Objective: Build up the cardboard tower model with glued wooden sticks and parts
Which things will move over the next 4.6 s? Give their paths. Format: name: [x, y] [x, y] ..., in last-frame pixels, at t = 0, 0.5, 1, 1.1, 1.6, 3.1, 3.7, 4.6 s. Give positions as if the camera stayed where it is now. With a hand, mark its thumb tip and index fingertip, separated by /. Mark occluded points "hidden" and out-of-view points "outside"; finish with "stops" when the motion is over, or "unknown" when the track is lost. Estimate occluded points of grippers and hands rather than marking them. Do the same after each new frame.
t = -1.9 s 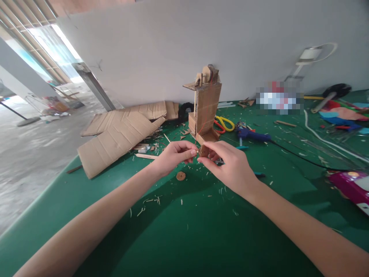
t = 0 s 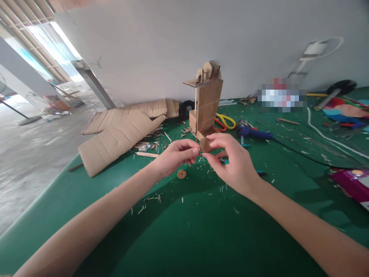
right hand: [209, 155]/[208, 150] [209, 155]/[209, 155] [210, 156]/[208, 157] [210, 156]/[208, 157] [209, 156]/[208, 155] [207, 148]/[208, 150] [207, 147]/[207, 151] [214, 141]/[216, 146]

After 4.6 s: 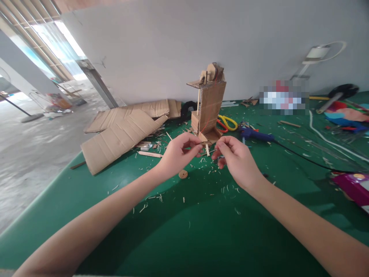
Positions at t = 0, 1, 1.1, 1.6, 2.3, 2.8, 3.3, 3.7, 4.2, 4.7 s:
small cardboard disc: [206, 143] [200, 143] [198, 143] [198, 147] [193, 143] [197, 145] stops
short wooden stick: [208, 150] [201, 149] [200, 147] [200, 146] [195, 146] [199, 150] stops
blue hot glue gun: [254, 135] [254, 135] [254, 135] [250, 133] [246, 137] [233, 153] stops
left hand: [201, 147]/[201, 146] [196, 147]/[202, 143] [199, 148]/[200, 146] [199, 147]/[198, 144] [193, 148]/[190, 144] [195, 150]/[193, 147] [197, 150]/[195, 148] stops
right hand: [217, 142]/[219, 147] [216, 143]/[220, 146] [219, 141]/[219, 144] [262, 140]/[260, 134] [239, 148]/[235, 143] [226, 165]/[225, 166] [224, 166]/[226, 169] [224, 166]/[232, 172] stops

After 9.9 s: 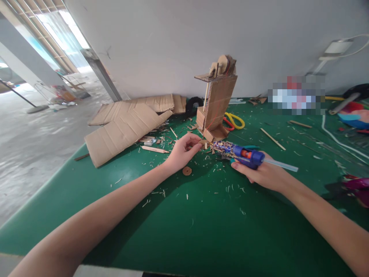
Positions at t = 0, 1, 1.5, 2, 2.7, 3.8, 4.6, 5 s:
short wooden stick: [206, 146] [202, 142] [200, 138] [202, 140] stops
blue hot glue gun: [243, 155] [246, 152] [239, 153] [236, 155] [236, 155] [236, 158] [232, 161] [232, 159]
right hand: [230, 164]/[245, 173] [235, 163]/[231, 161] [230, 163]/[237, 169] [228, 165]/[239, 170] [227, 165]/[239, 170] [228, 166]/[234, 168] [228, 169]/[226, 165] [226, 169]/[227, 166]

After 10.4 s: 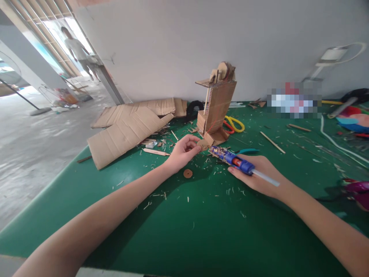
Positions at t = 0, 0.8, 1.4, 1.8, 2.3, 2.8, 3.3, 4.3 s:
small cardboard disc: [202, 145] [202, 145] [204, 145] [203, 144] [203, 146] [202, 143] [204, 145] [211, 153]
short wooden stick: [203, 145] [203, 145] [205, 146] [203, 145] [204, 147] [203, 143] [207, 143] [216, 151]
blue hot glue gun: [235, 160] [237, 161] [234, 164] [235, 164] [233, 166] [254, 148] [275, 128] [274, 134]
left hand: [203, 147]/[200, 142] [202, 146]/[200, 142] [203, 146]/[201, 143] [202, 146]/[200, 142] [203, 147]/[204, 140] [202, 145]/[200, 139] [201, 147]/[201, 146] [203, 155]/[211, 156]
right hand: [230, 169]/[232, 170] [230, 169]/[233, 171] [230, 172]/[230, 171] [230, 172]/[228, 170] [229, 173]/[226, 169] [249, 157]/[246, 146] [275, 137]/[283, 124] [224, 148]/[218, 141]

